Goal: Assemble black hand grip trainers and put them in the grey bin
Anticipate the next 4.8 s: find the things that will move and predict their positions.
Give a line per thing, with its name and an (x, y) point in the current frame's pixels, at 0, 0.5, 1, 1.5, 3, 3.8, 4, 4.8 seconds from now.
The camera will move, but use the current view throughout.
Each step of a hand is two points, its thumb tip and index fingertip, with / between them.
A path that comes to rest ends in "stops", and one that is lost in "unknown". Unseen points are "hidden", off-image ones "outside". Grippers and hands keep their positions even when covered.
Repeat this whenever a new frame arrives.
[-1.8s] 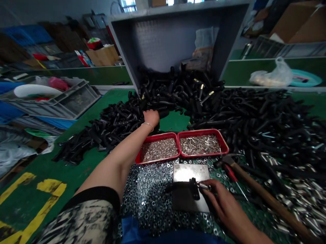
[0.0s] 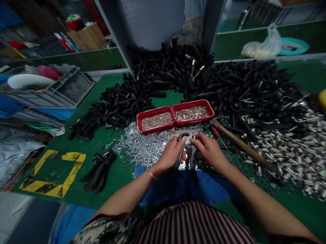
claw hammer with wooden handle: (241, 144) (241, 144) (241, 144) (241, 144) (241, 144) (241, 144) (241, 140) (247, 152)
black grip handle with spring: (193, 157) (191, 155) (191, 172) (181, 153) (181, 151) (184, 149) (182, 150) (186, 145)
black hooked grip handle with yellow label: (180, 149) (181, 146) (183, 165) (176, 146) (179, 143) stops
small metal pin: hidden hidden hidden (198, 118) (192, 135) hidden hidden hidden
left hand: (187, 138)/(186, 143) (187, 140)/(184, 143) (191, 165)/(189, 153) (187, 135)/(183, 134) (185, 138)/(183, 140) (186, 139)/(185, 142) (187, 139)/(185, 141) (184, 147)/(190, 134)
right hand: (191, 139)/(196, 144) (190, 139)/(193, 146) (189, 160)/(187, 162) (199, 120)/(198, 120) (193, 133)/(197, 136) (207, 134)/(207, 130) (224, 135)/(228, 135) (233, 136)/(231, 135)

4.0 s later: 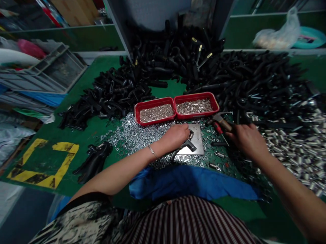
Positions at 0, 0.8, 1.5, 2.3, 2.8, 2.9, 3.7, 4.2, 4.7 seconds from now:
claw hammer with wooden handle: (243, 138) (251, 151) (251, 140) stops
red-handled screwdriver: (221, 133) (221, 133) (221, 129) (191, 128) (190, 128) (190, 128) (192, 129) (181, 125) (193, 129)
black grip handle with spring: (182, 146) (188, 141) (178, 137) (177, 147) stops
black hooked grip handle with yellow label: (182, 138) (182, 138) (185, 145) (187, 147) stops
left hand: (188, 134)/(186, 137) (185, 143)/(193, 129) (182, 139)/(184, 129) (181, 143)/(177, 136) stops
right hand: (227, 132)/(231, 132) (239, 135)/(236, 133) (220, 128)/(224, 126) (188, 127)/(190, 128) (187, 127)/(190, 128) (187, 127)/(190, 128) (188, 128)/(190, 128) (176, 127)/(178, 127) (191, 129)/(192, 128)

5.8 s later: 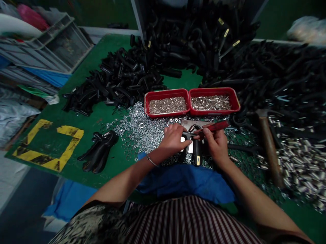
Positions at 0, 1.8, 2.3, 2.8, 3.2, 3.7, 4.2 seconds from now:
red-handled screwdriver: (207, 129) (223, 123) (235, 127) stops
black grip handle with spring: (185, 146) (190, 148) (191, 141) (191, 141) (191, 141) (191, 141) (187, 145)
left hand: (190, 141)/(186, 133) (185, 130)/(187, 125) unknown
right hand: (205, 131)/(204, 129) (229, 125)/(231, 127) (176, 104)/(178, 108) (176, 100)/(178, 103) (200, 107)/(200, 108) (196, 136)/(195, 137) (194, 137)/(193, 137)

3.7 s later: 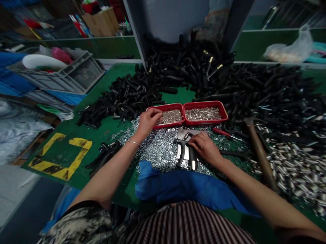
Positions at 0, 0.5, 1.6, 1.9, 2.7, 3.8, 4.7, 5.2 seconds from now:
claw hammer with wooden handle: (260, 152) (260, 152) (239, 158) (231, 160) (222, 159) (225, 163) (215, 145) (220, 151)
black grip handle with spring: (182, 150) (182, 151) (182, 152) (182, 152) (182, 152) (183, 153) (183, 153) (168, 145)
black hooked grip handle with yellow label: (192, 152) (191, 153) (191, 152) (191, 152) (191, 152) (193, 152) (193, 151) (178, 151)
small metal rivet: hidden hidden hidden hidden (183, 130) (188, 135) hidden hidden
left hand: (162, 115)/(163, 115) (185, 141)/(184, 141) (169, 122)/(171, 122) (163, 117)/(165, 117) (181, 129)/(182, 131) (187, 135)/(188, 134) (185, 148)/(186, 144) (170, 149)/(168, 149)

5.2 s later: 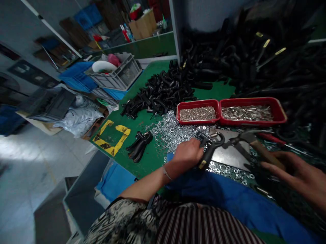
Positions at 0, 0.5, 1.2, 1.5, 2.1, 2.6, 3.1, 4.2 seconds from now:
claw hammer with wooden handle: (273, 161) (274, 188) (291, 201) stops
black plastic grip handle: hidden hidden (159, 99) (174, 139) (174, 137) (204, 142) (212, 150) (218, 143)
silver metal spring: hidden hidden hidden hidden outside (246, 151) (234, 154) (231, 142)
left hand: (200, 148)/(197, 147) (143, 130)/(141, 126) (165, 97)/(160, 97) (172, 136)/(179, 132) (171, 138)/(173, 136) (219, 143)/(217, 141) (232, 153)/(228, 150) (227, 136)/(226, 137)
right hand: (268, 168)/(265, 159) (264, 192)/(253, 175) outside unknown

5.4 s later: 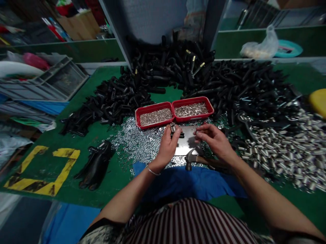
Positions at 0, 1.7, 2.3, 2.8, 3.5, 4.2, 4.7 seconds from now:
black plastic grip handle: (174, 136) (174, 139) (180, 142) (177, 144) (176, 138) (176, 139) (178, 143)
silver metal spring: (173, 129) (170, 126) (174, 127) (171, 129) (179, 133) (176, 131) (176, 135)
small black adjuster knob with screw: hidden (270, 111) (192, 129) (190, 138) (184, 143) (184, 141) (182, 143)
left hand: (179, 130)/(181, 131) (178, 127)/(180, 132) (183, 128)/(185, 130) (180, 128)/(181, 133) (184, 135)/(183, 137) (180, 132)/(182, 133) (180, 136)/(181, 137)
right hand: (199, 133)/(198, 131) (269, 111)/(265, 115) (191, 132)/(194, 125) (189, 141)/(188, 136) (186, 139)/(186, 154) (182, 142)/(184, 147) (183, 144)/(185, 152)

